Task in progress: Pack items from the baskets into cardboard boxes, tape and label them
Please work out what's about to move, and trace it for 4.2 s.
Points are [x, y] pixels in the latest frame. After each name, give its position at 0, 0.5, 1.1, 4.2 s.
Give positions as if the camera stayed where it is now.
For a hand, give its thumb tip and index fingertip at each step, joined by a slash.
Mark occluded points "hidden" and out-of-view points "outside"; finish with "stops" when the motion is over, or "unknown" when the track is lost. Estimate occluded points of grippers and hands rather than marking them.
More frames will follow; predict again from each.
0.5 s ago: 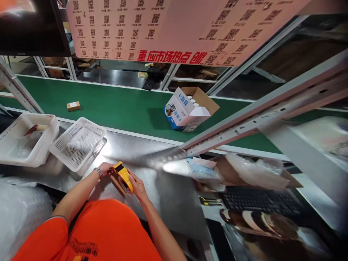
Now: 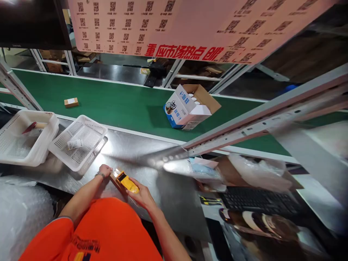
small brown cardboard box: [119, 184] [120, 185] [123, 181] [121, 171]
yellow tape dispenser: [128, 184] [129, 185] [146, 203] [168, 187]
white shipping label: [75, 143] [75, 143] [75, 143] [129, 182]
right hand: [126, 190]/[127, 178] [127, 189]/[127, 178] [141, 203]/[136, 194] unknown

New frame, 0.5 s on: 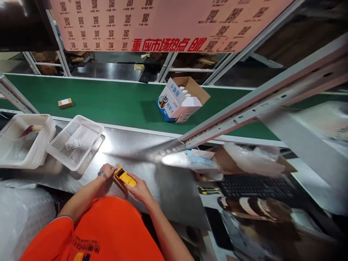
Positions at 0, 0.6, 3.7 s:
small brown cardboard box: [119, 182] [122, 178] [118, 168]
yellow tape dispenser: [127, 180] [143, 196] [165, 179]
white shipping label: [73, 143] [73, 143] [126, 177]
left hand: [116, 166]/[113, 173] [116, 167]/[111, 174] [126, 187]/[125, 188]
right hand: [125, 184]/[125, 174] [140, 197]/[135, 189] unknown

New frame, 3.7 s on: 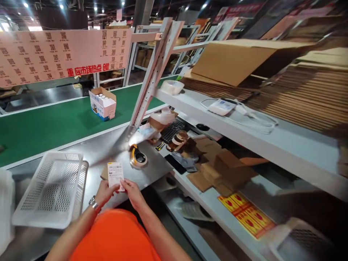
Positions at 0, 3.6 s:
small brown cardboard box: [105, 173] [118, 173]
left hand: [120, 183]/[120, 186] [112, 178]/[109, 170]

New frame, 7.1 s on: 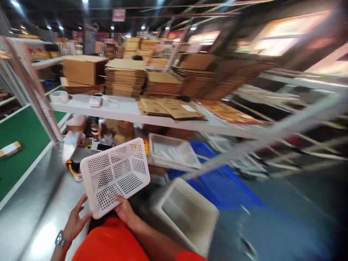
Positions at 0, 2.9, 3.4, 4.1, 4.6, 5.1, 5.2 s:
left hand: [90, 210]/[88, 198] outside unknown

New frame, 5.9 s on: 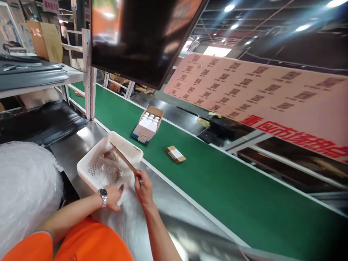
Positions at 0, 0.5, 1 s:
deep white plastic basket: [110, 164] [104, 154] [99, 148]
flat brown cardboard blank: [125, 160] [152, 200] [139, 231]
left hand: [120, 209]/[123, 184] [102, 187]/[107, 171] [128, 211]/[125, 200]
right hand: [134, 175]/[132, 174] [160, 217]/[163, 219] [149, 240]/[150, 238]

